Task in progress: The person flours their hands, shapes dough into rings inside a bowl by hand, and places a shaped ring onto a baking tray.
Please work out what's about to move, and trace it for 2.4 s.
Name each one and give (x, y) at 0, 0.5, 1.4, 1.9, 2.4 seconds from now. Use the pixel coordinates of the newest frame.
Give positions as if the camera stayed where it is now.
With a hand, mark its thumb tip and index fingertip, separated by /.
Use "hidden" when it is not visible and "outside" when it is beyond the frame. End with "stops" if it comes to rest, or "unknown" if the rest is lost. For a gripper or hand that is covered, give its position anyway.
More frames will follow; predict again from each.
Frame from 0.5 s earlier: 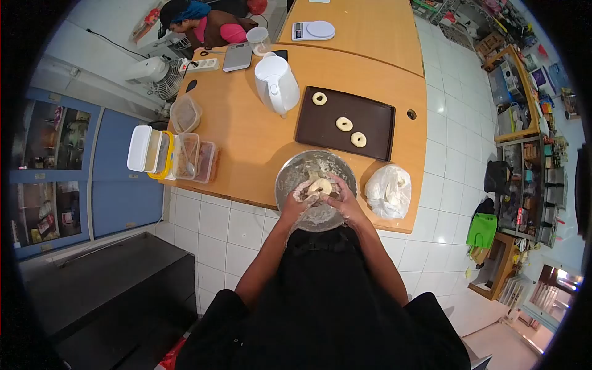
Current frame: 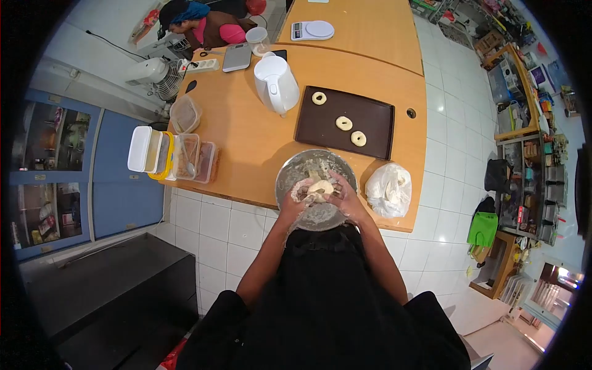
right hand: (325, 198)/(330, 173) (324, 192)/(327, 180) (326, 193)/(324, 191) (327, 191)/(323, 189) (324, 193)/(323, 195)

